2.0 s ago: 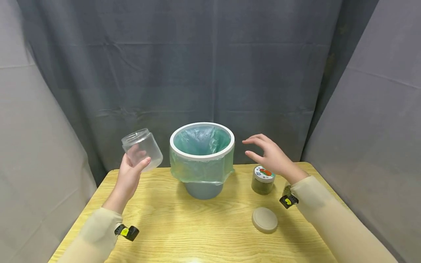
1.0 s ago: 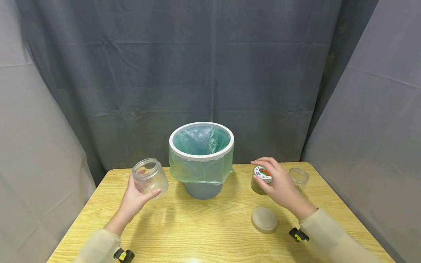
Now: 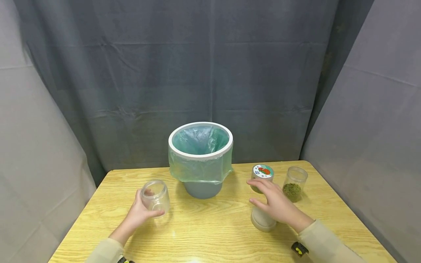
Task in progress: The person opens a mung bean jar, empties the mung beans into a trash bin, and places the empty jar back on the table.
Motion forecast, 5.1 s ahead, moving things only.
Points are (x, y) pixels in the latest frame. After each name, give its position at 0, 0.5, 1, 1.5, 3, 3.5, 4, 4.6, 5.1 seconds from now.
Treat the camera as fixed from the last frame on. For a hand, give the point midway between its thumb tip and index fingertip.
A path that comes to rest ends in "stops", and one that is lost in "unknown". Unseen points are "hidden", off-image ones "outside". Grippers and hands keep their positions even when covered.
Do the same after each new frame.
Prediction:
left hand: (164, 199) (166, 202) (166, 204) (167, 204) (162, 200) (165, 189) (173, 186) (186, 191) (191, 192)
right hand: (254, 189) (253, 192) (253, 194) (255, 194) (254, 197) (256, 193) (261, 182) (261, 172) (261, 171)

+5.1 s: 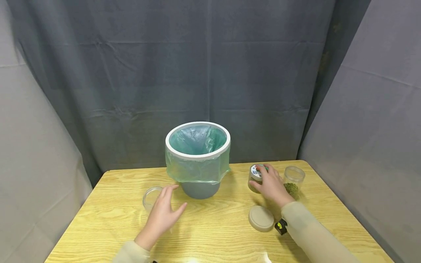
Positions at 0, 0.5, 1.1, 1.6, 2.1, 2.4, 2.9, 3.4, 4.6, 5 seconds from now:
clear jar full of mung beans: (259, 180) (259, 180) (258, 180) (257, 180) (253, 177) (250, 180) (243, 186) (236, 193) (220, 208) (218, 209)
jar lid with colorful tomato label: (261, 171) (261, 171) (260, 171) (259, 170) (255, 168) (252, 171) (245, 176) (239, 183) (222, 198) (222, 199)
left hand: (189, 193) (193, 193) (198, 195) (200, 196) (199, 195) (200, 194) (203, 195) (208, 198) (225, 207) (226, 207)
right hand: (258, 171) (259, 169) (261, 168) (261, 168) (257, 166) (254, 168) (245, 175) (238, 182) (222, 197) unknown

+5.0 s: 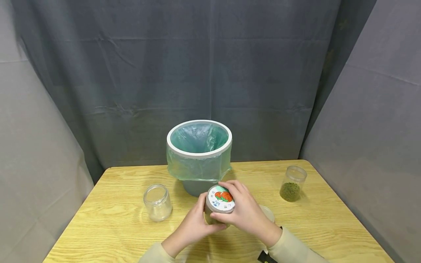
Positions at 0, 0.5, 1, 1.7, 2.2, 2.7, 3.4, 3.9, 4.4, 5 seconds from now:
clear jar full of mung beans: (219, 208) (217, 207) (216, 206) (215, 206) (214, 209) (213, 212) (213, 217) (213, 217) (209, 206) (208, 206)
jar lid with colorful tomato label: (222, 197) (222, 198) (222, 199) (223, 199) (225, 202) (224, 205) (225, 210) (224, 210) (218, 198) (217, 198)
left hand: (227, 206) (225, 205) (224, 205) (222, 205) (222, 209) (222, 212) (221, 217) (220, 215) (216, 206) (215, 205)

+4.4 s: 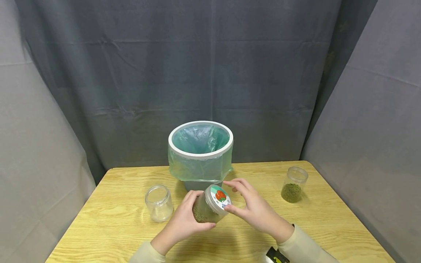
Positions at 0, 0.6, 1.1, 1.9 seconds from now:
right hand: (229, 193) (227, 194) (223, 199) (224, 203)

